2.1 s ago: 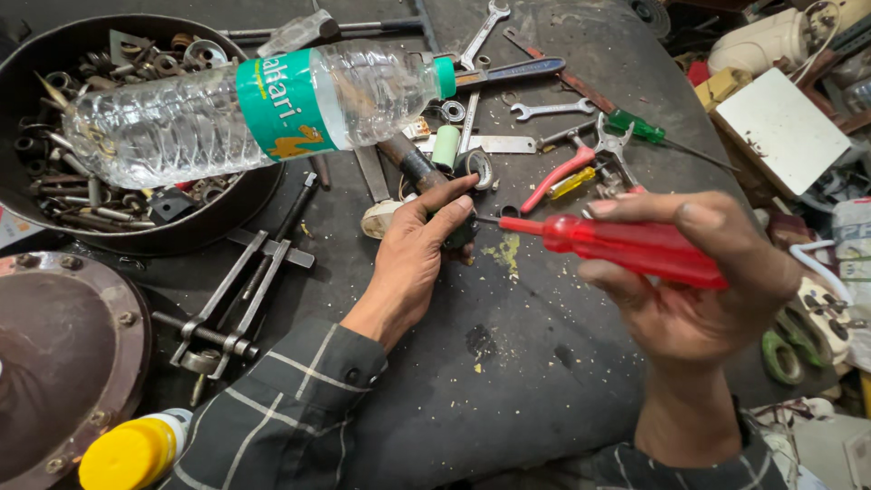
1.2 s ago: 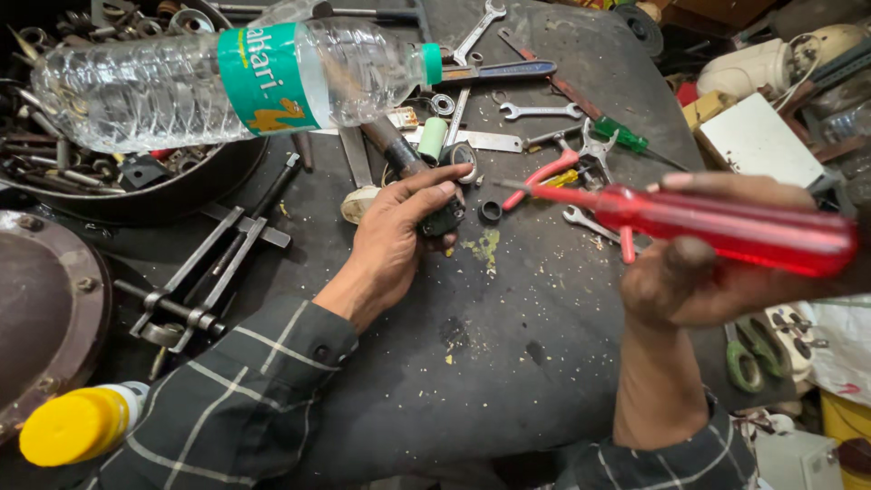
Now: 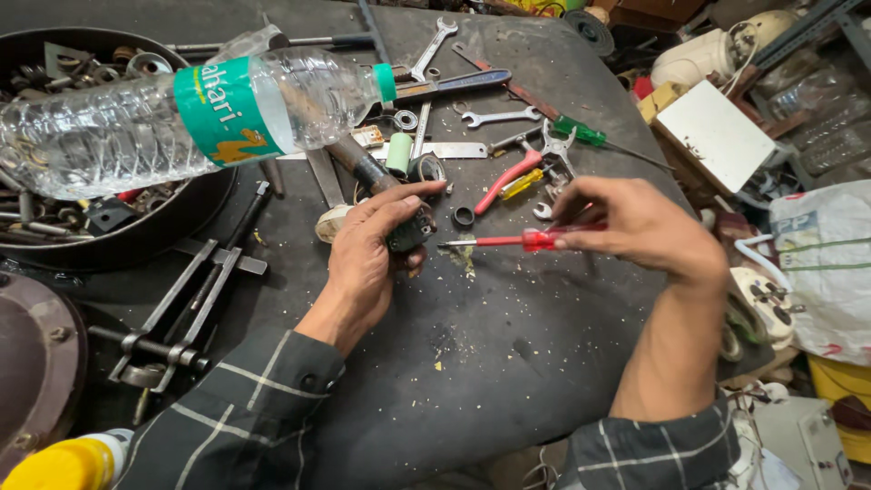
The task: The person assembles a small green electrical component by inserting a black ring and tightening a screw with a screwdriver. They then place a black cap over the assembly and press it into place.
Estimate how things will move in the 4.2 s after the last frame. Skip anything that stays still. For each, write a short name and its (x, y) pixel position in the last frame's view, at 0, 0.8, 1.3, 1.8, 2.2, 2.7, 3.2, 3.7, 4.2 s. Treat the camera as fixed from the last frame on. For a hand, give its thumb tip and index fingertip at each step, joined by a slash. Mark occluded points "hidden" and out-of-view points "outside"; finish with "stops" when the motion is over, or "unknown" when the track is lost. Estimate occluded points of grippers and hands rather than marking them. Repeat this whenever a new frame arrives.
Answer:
red-handled screwdriver: (533, 240) (503, 255) stops
yellow-handled screwdriver: (528, 181) (534, 187) (488, 219) (469, 238) stops
green and black push-button switch: (411, 230) (421, 240) (422, 242) stops
left hand: (408, 200)/(437, 185) (422, 211)/(452, 197) (427, 216)/(456, 205) (427, 215)/(454, 206) (430, 215)/(459, 205) (430, 213)/(458, 206) (432, 215)/(461, 208) (431, 215)/(459, 213) (431, 216)/(455, 214)
right hand: (560, 245)/(552, 220) (533, 200)/(567, 146) (491, 236)/(521, 188) (470, 253)/(481, 224) (467, 243)/(488, 208) (460, 251)/(473, 220) (453, 246)/(478, 207) (452, 246)/(477, 210) (466, 250)/(480, 210)

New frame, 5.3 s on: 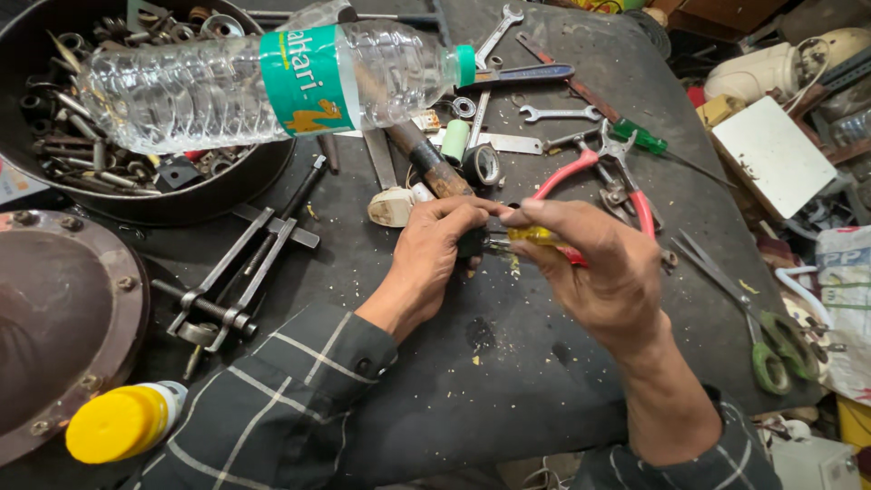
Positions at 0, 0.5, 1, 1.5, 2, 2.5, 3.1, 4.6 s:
yellow-handled screwdriver: (528, 234) (550, 240) (516, 241) (485, 253) (538, 242) (590, 232) (542, 235) (521, 242)
left hand: (479, 213)/(503, 216) (477, 203)/(506, 207) (479, 204)/(508, 207) (483, 208)/(513, 206) (488, 211)/(514, 203) (476, 207)/(501, 189) (479, 208)/(506, 190) (477, 209)/(497, 184)
right hand: (505, 246)/(531, 199) (533, 250)/(599, 212) (496, 253)/(533, 217) (484, 266)/(498, 245) (478, 270)/(481, 257) (570, 243)/(658, 202) (525, 249)/(564, 207) (500, 250)/(529, 217)

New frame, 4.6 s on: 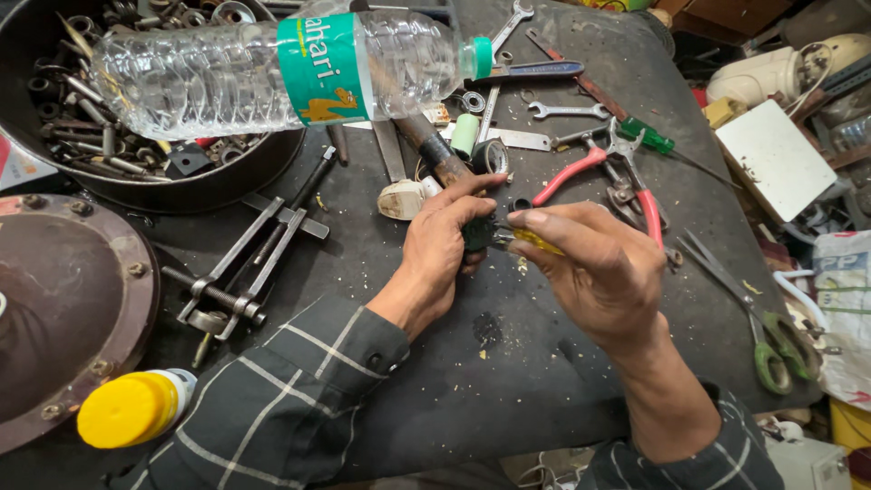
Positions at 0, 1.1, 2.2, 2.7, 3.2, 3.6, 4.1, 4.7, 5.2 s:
red-handled screwdriver: (631, 257) (631, 257) (631, 257) (631, 257) (624, 255) (612, 282) stops
yellow-handled screwdriver: (531, 237) (528, 205) (651, 159) (655, 185) (611, 221) (646, 225) (631, 226) (626, 224) (630, 196)
green and black push-button switch: (478, 233) (486, 222) (473, 212) (474, 229) (477, 246) (478, 248) (483, 244) stops
left hand: (484, 204)/(504, 180) (498, 212)/(495, 136) (482, 195)/(487, 152) (502, 248)/(503, 182) (509, 269)/(509, 212) (509, 270)/(507, 218) (473, 200)/(503, 205) (470, 189)/(509, 205) (471, 208)/(504, 204)
right hand: (509, 245)/(541, 212) (507, 222)/(487, 191) (597, 157)/(609, 118) (624, 190)/(627, 180) (584, 237)/(590, 223) (620, 241)/(623, 208) (617, 241)/(619, 210) (617, 239)/(615, 205) (592, 203)/(593, 189)

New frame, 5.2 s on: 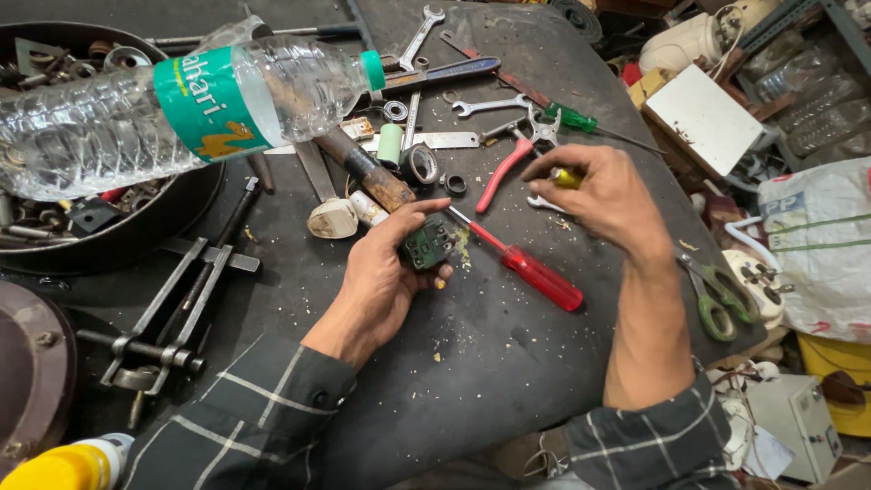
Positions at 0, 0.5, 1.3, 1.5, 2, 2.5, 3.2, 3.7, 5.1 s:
yellow-handled screwdriver: (566, 177) (499, 221) (500, 217) (503, 215) (507, 209) (505, 202) (502, 205) (495, 204) (500, 191)
green and black push-button switch: (427, 245) (430, 238) (427, 224) (430, 220) (432, 215) (430, 210) (430, 212) (427, 214) (405, 223)
left hand: (413, 214)/(446, 204) (411, 224)/(436, 187) (411, 230)/(430, 161) (421, 240)/(433, 160) (434, 250)/(428, 150) (443, 242)/(433, 139) (454, 238)/(425, 134) (447, 242)/(425, 139) (390, 200)/(415, 172)
right hand: (532, 189)/(532, 176) (461, 249)/(456, 232) (459, 225)/(463, 205) (460, 219)/(462, 196) (461, 211)/(465, 187) (460, 206)/(466, 193) (457, 201)/(463, 203) (458, 203)/(465, 218) (483, 200)/(517, 155)

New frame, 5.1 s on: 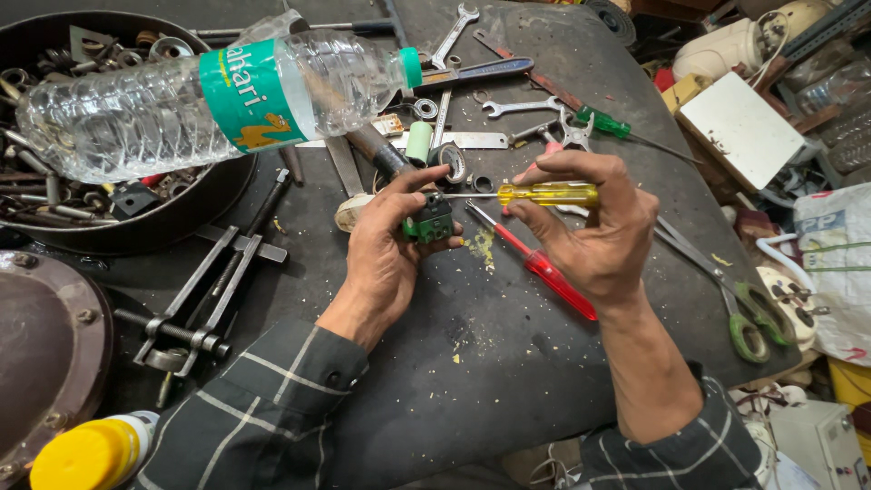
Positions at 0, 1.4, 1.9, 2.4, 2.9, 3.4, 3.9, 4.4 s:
green and black push-button switch: (429, 222) (437, 233) (441, 239) (440, 237) stops
left hand: (415, 198)/(441, 171) (424, 197)/(457, 188) (431, 206)/(463, 192) (431, 208)/(464, 193) (430, 207)/(462, 192) stops
right hand: (511, 202)/(549, 159) (519, 216)/(573, 152) (500, 223)/(562, 151) (508, 216)/(568, 155) (510, 217)/(569, 141) (499, 213)/(561, 140) (504, 219)/(552, 152) (496, 219)/(546, 150)

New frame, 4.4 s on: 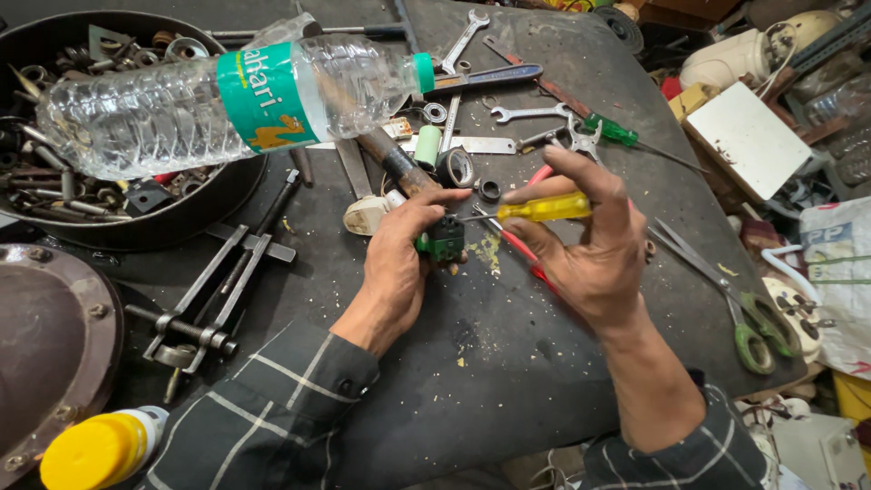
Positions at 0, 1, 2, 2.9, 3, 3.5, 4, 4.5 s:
yellow-handled screwdriver: (528, 210) (526, 214) (525, 223) (564, 217) (597, 209) (518, 221) (534, 220) (535, 225)
green and black push-button switch: (441, 240) (440, 240) (441, 241) (431, 239) (438, 243) (469, 228) (485, 221) (489, 227)
left hand: (433, 211)/(463, 194) (431, 210)/(462, 195) (432, 211)/(463, 195) (421, 216)/(457, 179) (427, 223)/(459, 174) (462, 231)/(453, 160) (491, 241)/(474, 162) (494, 248)/(477, 163)
right hand: (503, 224)/(555, 156) (504, 231)/(546, 176) (492, 230)/(541, 178) (538, 219)/(581, 178) (557, 217)/(559, 173) (479, 264)/(468, 194) (481, 258)/(491, 167) (490, 270)/(492, 175)

